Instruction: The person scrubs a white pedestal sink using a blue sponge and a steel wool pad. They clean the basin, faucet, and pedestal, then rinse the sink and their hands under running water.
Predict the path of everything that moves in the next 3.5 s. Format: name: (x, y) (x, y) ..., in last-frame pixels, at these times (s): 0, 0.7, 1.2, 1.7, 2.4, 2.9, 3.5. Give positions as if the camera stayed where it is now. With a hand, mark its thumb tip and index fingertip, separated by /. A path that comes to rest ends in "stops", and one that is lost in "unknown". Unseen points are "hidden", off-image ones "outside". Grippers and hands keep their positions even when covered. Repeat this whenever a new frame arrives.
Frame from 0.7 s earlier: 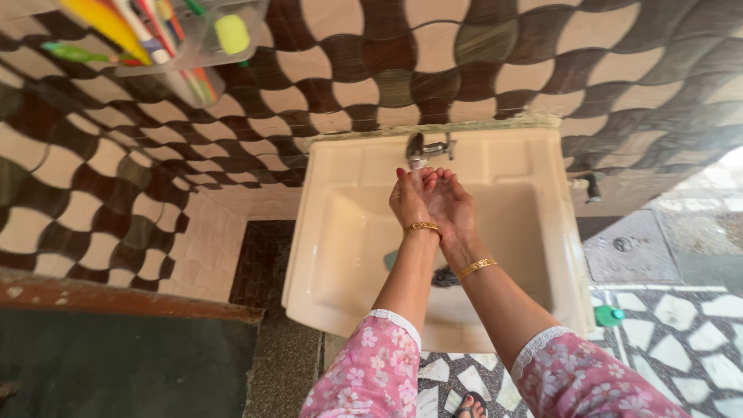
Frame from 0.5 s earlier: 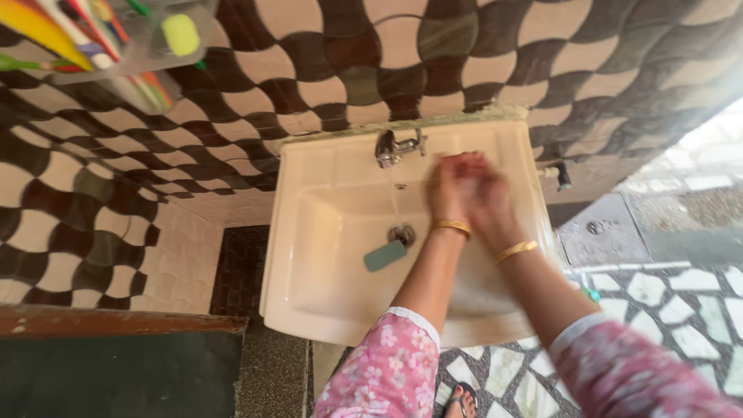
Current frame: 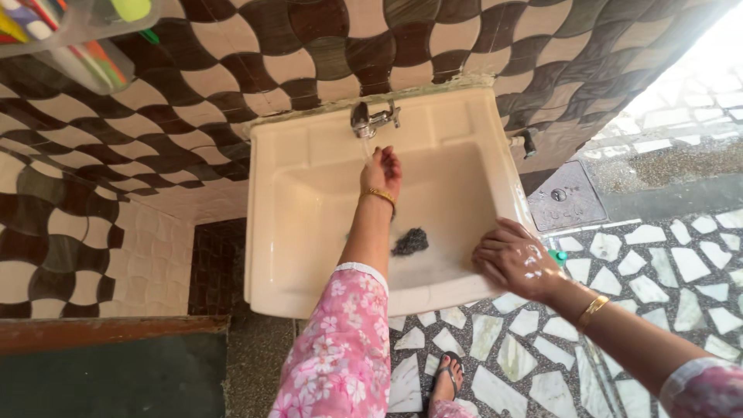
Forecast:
dark steel wool pad: (410, 243) (410, 243) (404, 240) (377, 193) (391, 204) (399, 210) hidden
left hand: (376, 148)/(386, 152) (351, 209)/(358, 207) (404, 151)/(414, 152) (356, 175)/(353, 171) (371, 188)/(391, 198) (398, 190)/(396, 175) (399, 161)/(396, 149)
right hand: (476, 263)/(474, 258) (380, 142)/(377, 141) (415, 237)/(402, 223) (381, 179)/(372, 186) (389, 128)/(360, 121) (382, 132)/(354, 127) (390, 138)/(385, 133)

